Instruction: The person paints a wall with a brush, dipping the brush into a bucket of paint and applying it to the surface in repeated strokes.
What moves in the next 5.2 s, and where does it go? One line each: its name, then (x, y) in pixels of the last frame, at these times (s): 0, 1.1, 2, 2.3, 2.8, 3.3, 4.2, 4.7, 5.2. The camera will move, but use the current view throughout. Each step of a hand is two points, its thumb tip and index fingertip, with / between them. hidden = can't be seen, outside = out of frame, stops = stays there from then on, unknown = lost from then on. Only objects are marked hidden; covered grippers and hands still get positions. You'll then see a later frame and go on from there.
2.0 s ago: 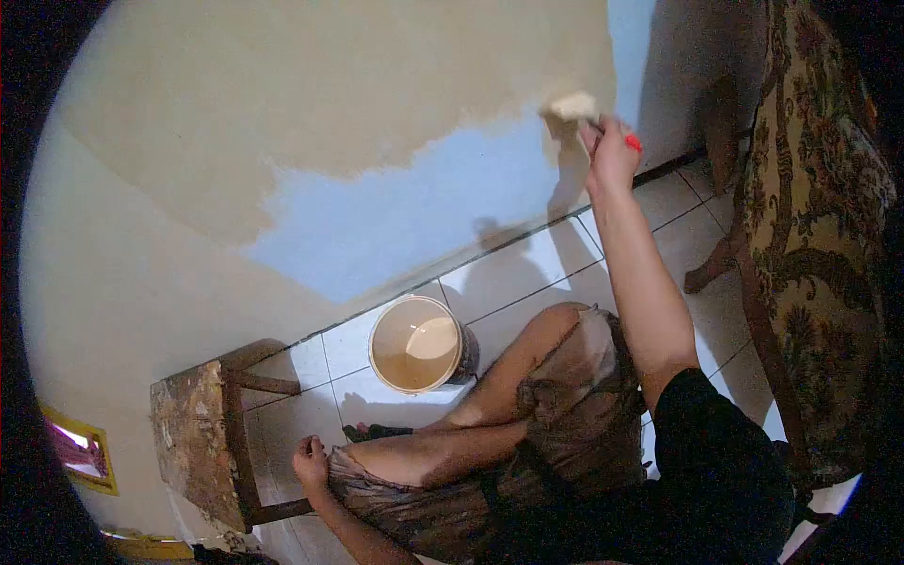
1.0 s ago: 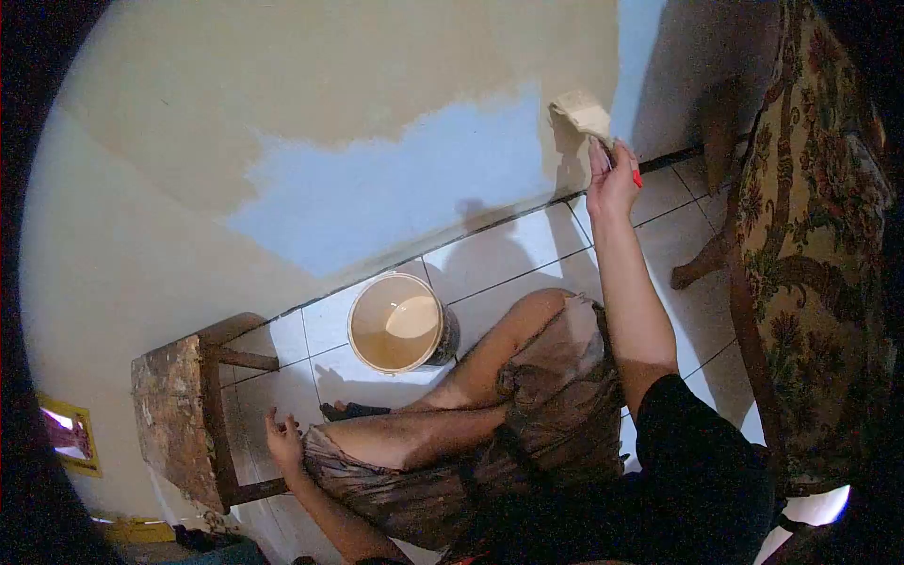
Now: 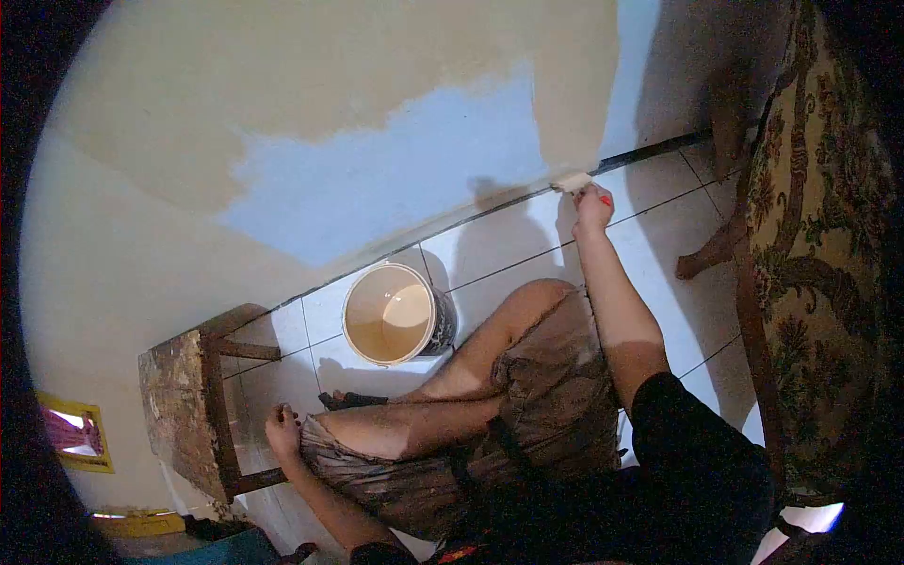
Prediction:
paintbrush with red-tipped handle: (578, 186) (576, 195) (596, 143) (581, 188) (582, 51) (569, 139) (561, 112) (572, 131) (576, 101)
right hand: (588, 181)/(588, 180) (585, 192)/(586, 194) (616, 159)/(616, 156) (596, 190)/(597, 190) (602, 61)/(604, 60) (580, 140)/(581, 139) (575, 110)/(580, 108) (586, 137)/(592, 140) (592, 115)/(598, 116)

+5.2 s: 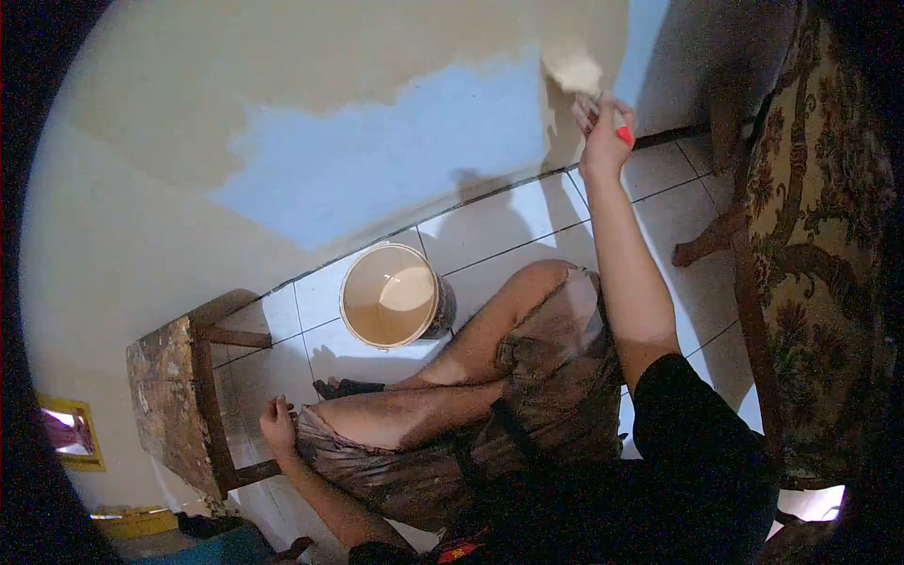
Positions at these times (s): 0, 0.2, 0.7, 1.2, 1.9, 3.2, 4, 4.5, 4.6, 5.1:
paintbrush with red-tipped handle: (588, 86) (581, 176) (583, 118) (584, 173) (554, 141) (551, 105) (587, 156) (567, 193) (563, 204) (586, 234)
left hand: (279, 396)/(283, 400) (279, 395)/(282, 398) (282, 396)/(285, 399) (282, 391)/(284, 395) (277, 400)/(284, 401) (277, 398)/(286, 399) (275, 400)/(283, 401) (237, 515)/(230, 496) (235, 515)/(225, 498) (246, 486)/(217, 476)
right hand: (604, 100)/(608, 102) (592, 176)/(594, 177) (599, 131)/(600, 132) (593, 173)/(596, 174) (568, 144)/(574, 144) (566, 114)/(573, 116) (606, 164)/(607, 162) (591, 192)/(588, 189) (587, 206)/(581, 202) (611, 252)/(604, 242)

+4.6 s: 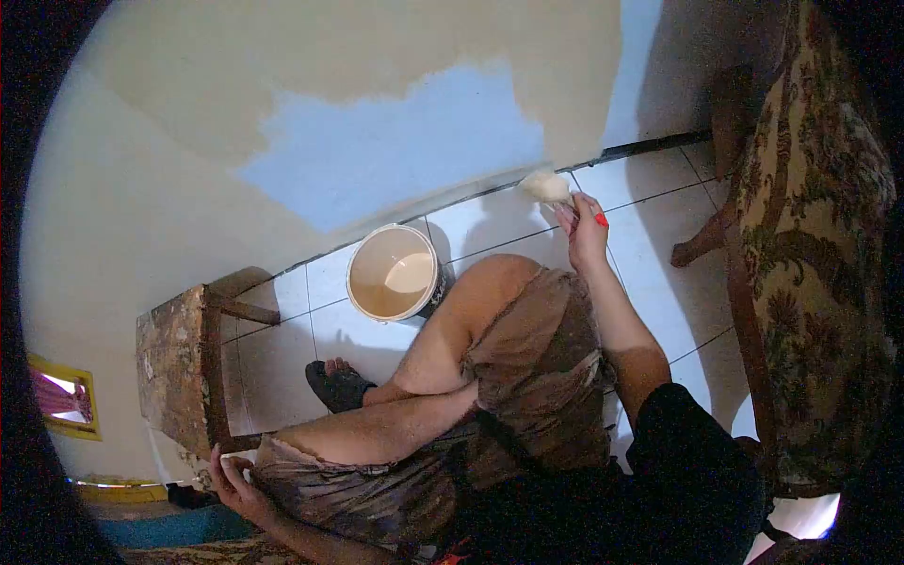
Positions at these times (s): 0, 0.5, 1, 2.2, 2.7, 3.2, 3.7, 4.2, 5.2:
paintbrush with red-tipped handle: (558, 195) (579, 223) (615, 217) (555, 104) (541, 149) (551, 170) (554, 136) (544, 153) (551, 151)
left hand: (221, 461)/(214, 445) (236, 433)/(210, 421) (255, 412)/(224, 398) (271, 396)/(269, 398) (271, 395)/(268, 399) (272, 395)/(264, 396) (273, 393)/(263, 393) (268, 397)/(260, 398) (271, 396)/(267, 397)
right hand: (580, 196)/(576, 194) (602, 241)/(596, 232) (632, 242)/(627, 233) (561, 125)/(568, 117) (548, 151)/(551, 146) (556, 178)/(562, 174) (563, 158)/(570, 152) (551, 161)/(556, 157) (559, 169)/(564, 166)

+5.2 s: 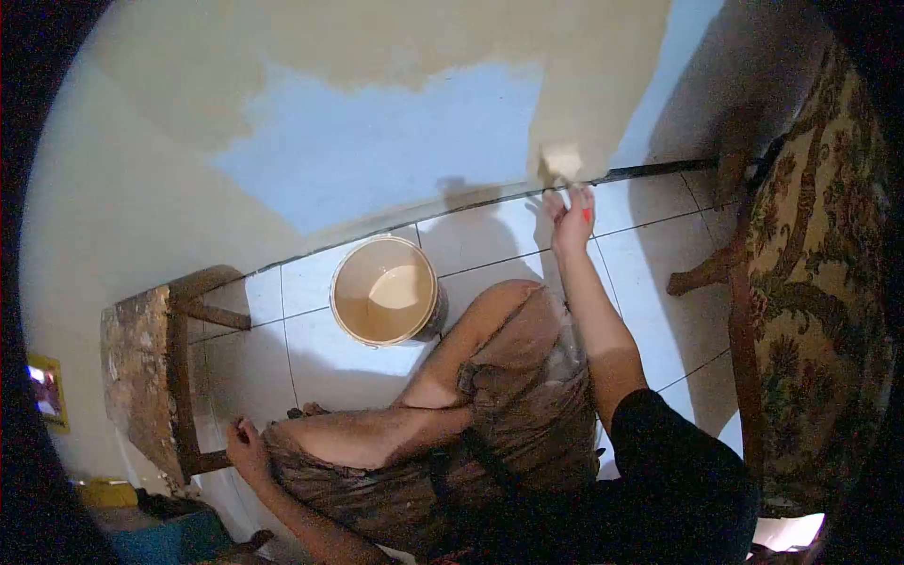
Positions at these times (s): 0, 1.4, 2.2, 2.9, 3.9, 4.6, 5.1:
paintbrush with red-tipped handle: (566, 169) (598, 168) (556, 198) (585, 160) (607, 56) (639, 22) (611, 121)
right hand: (574, 190)/(578, 187) (604, 192)/(607, 186) (566, 200)/(565, 196) (594, 184)/(599, 177) (618, 75)/(618, 67) (652, 53)/(653, 49) (624, 123)/(618, 120)

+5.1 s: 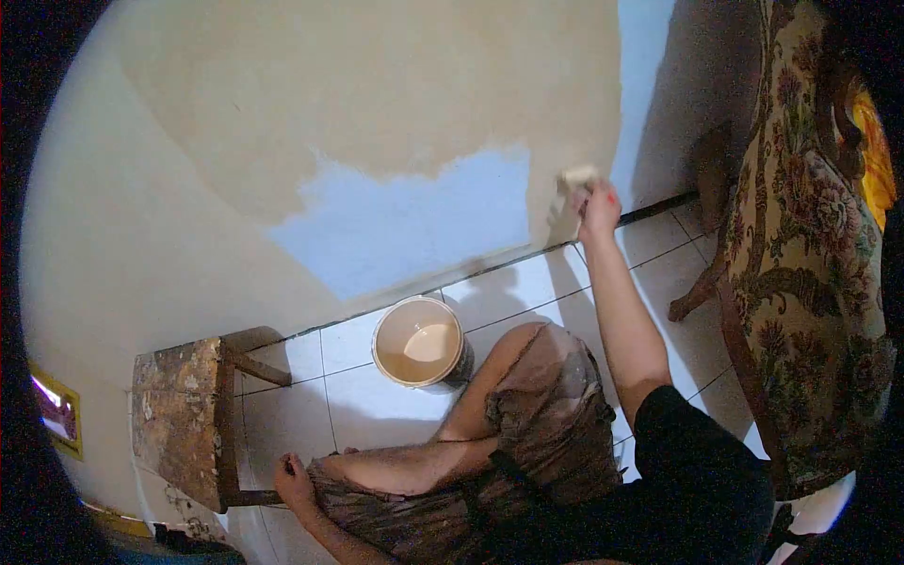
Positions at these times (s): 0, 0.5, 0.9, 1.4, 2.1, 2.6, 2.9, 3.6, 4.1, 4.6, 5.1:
paintbrush with red-tipped handle: (586, 181) (565, 239) (444, 262) (410, 348) (409, 345) (413, 327) (402, 342) stops
plastic bucket of beige paint: (420, 343) (420, 343) (420, 343) (421, 345) (420, 346) (412, 349) (388, 364) stops
left hand: (293, 458)/(288, 459) (299, 444)/(292, 442) (353, 358)/(345, 360) (369, 359)/(375, 370) (373, 356)/(376, 367) (366, 362)/(363, 370) (347, 376)/(341, 383) (343, 381)/(339, 383) (343, 383)/(341, 383) (345, 384)/(342, 387) (346, 387)/(344, 390)
right hand: (596, 181)/(592, 179) (578, 243)/(579, 238) (471, 265)/(468, 254) (408, 349)/(408, 345) (411, 342)/(411, 336) (422, 312)/(420, 309) (411, 325)/(410, 326) stops

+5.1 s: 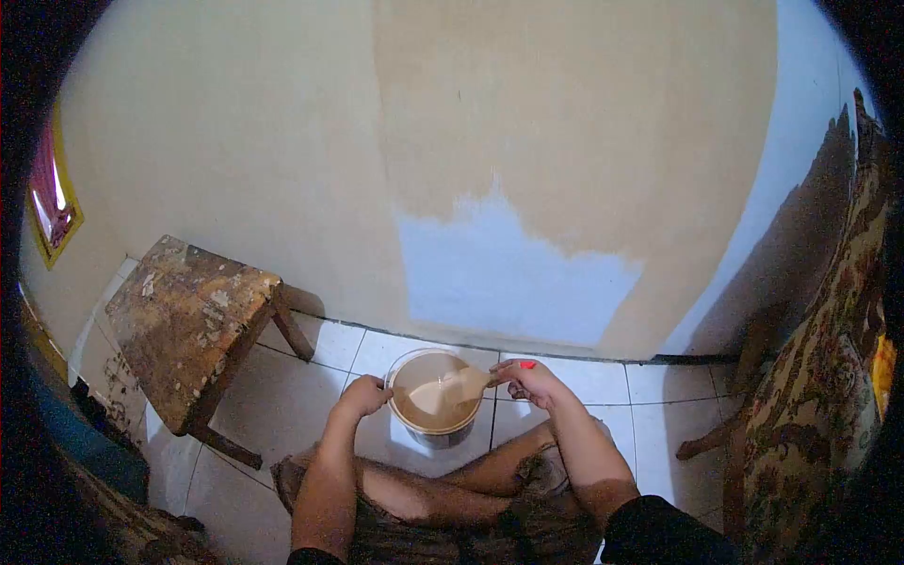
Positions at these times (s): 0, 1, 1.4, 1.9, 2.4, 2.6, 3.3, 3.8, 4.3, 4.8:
paintbrush with red-tipped handle: (480, 380) (483, 380) (483, 380) (484, 379) (487, 379) (494, 372) (649, 284) (643, 294) (617, 339) (630, 306)
left hand: (391, 394)/(384, 396) (391, 392)/(382, 398) (392, 394)/(383, 398) (392, 394)/(383, 400) (393, 393)/(384, 399) (394, 391)/(384, 397) (336, 417)/(336, 422) (328, 417)/(327, 422) (327, 420)/(326, 425) (325, 423)/(321, 427)
right hand: (501, 372)/(495, 370) (506, 370)/(497, 371) (503, 372)/(494, 371) (506, 372)/(498, 371) (508, 372)/(500, 372) (513, 365)/(505, 366) (656, 306)/(658, 301) (651, 316)/(652, 311) (626, 342)/(626, 342) (639, 320)/(639, 319)

